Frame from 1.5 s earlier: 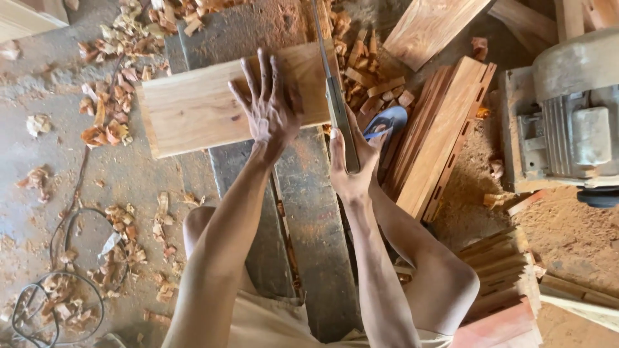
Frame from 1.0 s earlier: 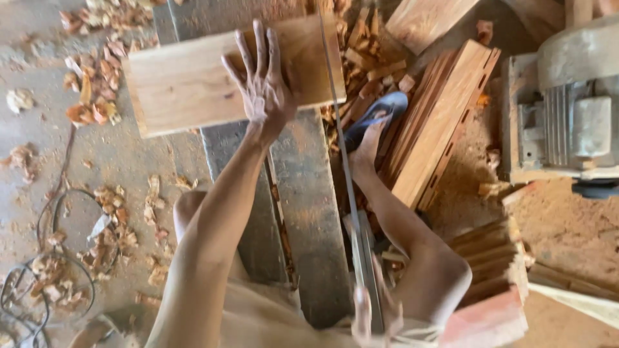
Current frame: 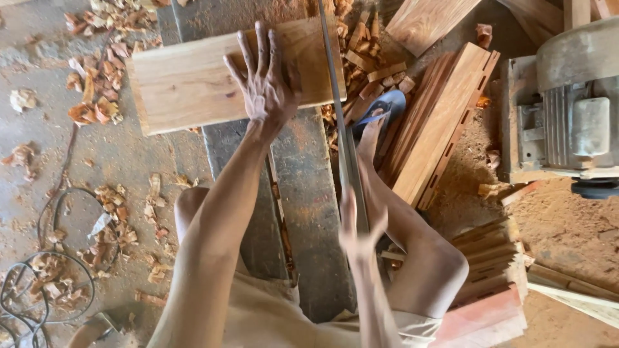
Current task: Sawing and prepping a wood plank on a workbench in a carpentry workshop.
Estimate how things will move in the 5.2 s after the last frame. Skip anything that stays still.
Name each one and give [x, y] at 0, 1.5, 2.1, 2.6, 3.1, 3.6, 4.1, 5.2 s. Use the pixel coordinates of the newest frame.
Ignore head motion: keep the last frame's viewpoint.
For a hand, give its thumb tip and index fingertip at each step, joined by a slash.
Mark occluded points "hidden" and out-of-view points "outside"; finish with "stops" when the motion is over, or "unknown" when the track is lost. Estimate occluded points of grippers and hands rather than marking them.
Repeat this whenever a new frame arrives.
light wooden plank: [235, 75] [239, 70] [240, 71] [240, 71] [239, 69] [238, 75] [242, 75] [242, 88]
hand saw: [339, 121] [353, 193] [348, 196] [338, 132] [328, 60] [337, 123] [350, 208] [336, 148]
right hand: [367, 205]/[360, 165] [365, 265]/[378, 244] [375, 135]/[353, 148] [383, 116]/[367, 102] [373, 113]/[366, 105] [374, 115]/[356, 106] [388, 111]/[377, 104] [374, 112]/[361, 107]

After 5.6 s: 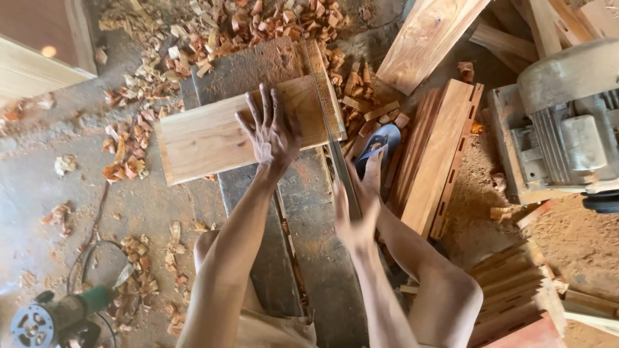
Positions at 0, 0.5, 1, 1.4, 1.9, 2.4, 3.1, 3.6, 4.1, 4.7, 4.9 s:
hand saw: [330, 133] [352, 228] [351, 232] [317, 100] [345, 208] [320, 111] [325, 124] [324, 121] [347, 215] [353, 241] [321, 116]
right hand: [352, 157]/[360, 144] [382, 145]/[375, 142] [373, 149]/[367, 149] [324, 147]/[334, 124] [366, 145]/[357, 150] [325, 168]/[339, 145] [335, 151]/[349, 136] [353, 154]/[354, 148] [379, 146]/[366, 144] [378, 146]/[364, 144] [328, 163]/[340, 140]

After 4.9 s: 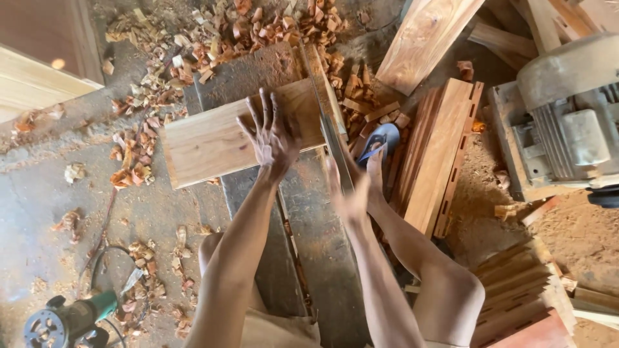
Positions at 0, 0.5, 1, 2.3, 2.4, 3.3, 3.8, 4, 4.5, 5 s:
hand saw: [323, 116] [348, 210] [353, 242] [356, 255] [348, 224] [313, 103] [339, 184] [319, 125] [331, 150] [335, 173]
right hand: [331, 162]/[343, 139] [379, 143]/[358, 145] [376, 149]/[368, 156] [375, 149]/[358, 152] [375, 149]/[363, 148] [319, 155]/[331, 134] [370, 155]/[367, 152] [326, 177]/[338, 151] [351, 202]/[349, 173] [369, 153]/[370, 144]

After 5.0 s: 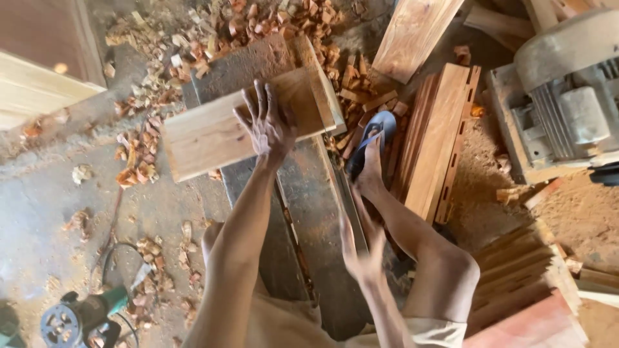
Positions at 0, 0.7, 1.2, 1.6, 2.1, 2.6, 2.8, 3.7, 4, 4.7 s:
hand saw: [336, 164] [344, 188] [317, 120] [348, 209] [361, 251] [342, 185] [363, 244] [327, 127] [364, 244] [368, 259]
left hand: [284, 106]/[264, 80] [284, 106]/[265, 80] [280, 106]/[263, 83] [281, 111]/[264, 87] [282, 111]/[265, 89] [284, 109]/[267, 84] [285, 111]/[269, 87] [286, 114]/[269, 87] [286, 111]/[268, 84] [288, 114]/[270, 91]
right hand: [369, 142]/[370, 133] [374, 134]/[357, 145] [329, 170]/[337, 143] [377, 139]/[367, 137] [375, 141]/[364, 139] [357, 244]/[364, 216] [383, 315]/[388, 289] [338, 170]/[349, 161] [378, 152]/[365, 168] outside/[396, 321]

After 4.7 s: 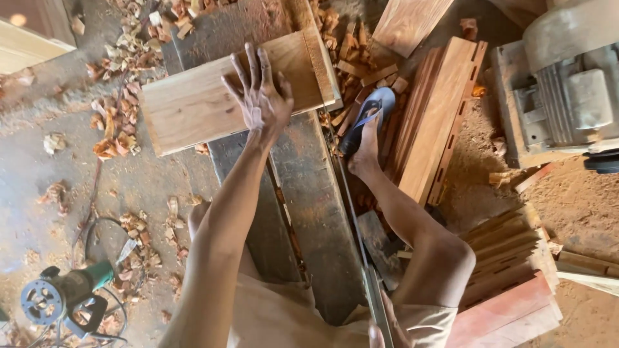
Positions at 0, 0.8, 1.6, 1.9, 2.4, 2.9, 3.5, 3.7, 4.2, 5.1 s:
light wooden plank: [237, 93] [236, 97] [241, 92] [247, 91] [241, 76] [242, 90] [245, 88] [247, 86] [248, 81] [226, 102]
hand saw: [356, 227] [332, 153] [328, 89] [366, 225] [352, 203] [351, 170] [368, 186] [350, 167] [359, 164] [387, 222]
left hand: [279, 77]/[260, 50] [274, 79]/[253, 51] [280, 72]/[260, 47] [280, 76]/[263, 50] [278, 68]/[261, 38] [281, 70]/[261, 43] [278, 72]/[263, 45] [281, 72]/[264, 42] [281, 68]/[262, 40] [258, 141]/[257, 62]
right hand: [375, 312]/[380, 285] [366, 130]/[351, 132] [331, 154]/[343, 128] [356, 271]/[368, 239] [356, 264]/[366, 238] [351, 225]/[363, 198] [377, 265]/[394, 251] [358, 236]/[364, 209] [375, 240]/[380, 215] [412, 334]/[418, 318]

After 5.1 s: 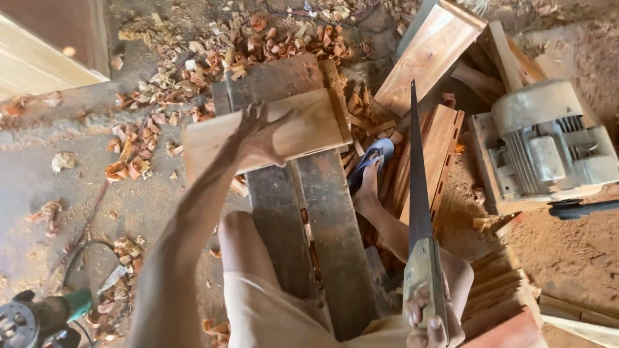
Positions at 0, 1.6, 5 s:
light wooden plank: [265, 134] [104, 306] hidden
hand saw: [421, 217] [262, 293] [262, 293]
left hand: [287, 169]/[294, 107] outside/[59, 256] unknown
right hand: [432, 332]/[439, 312] [340, 323]/[366, 287] unknown

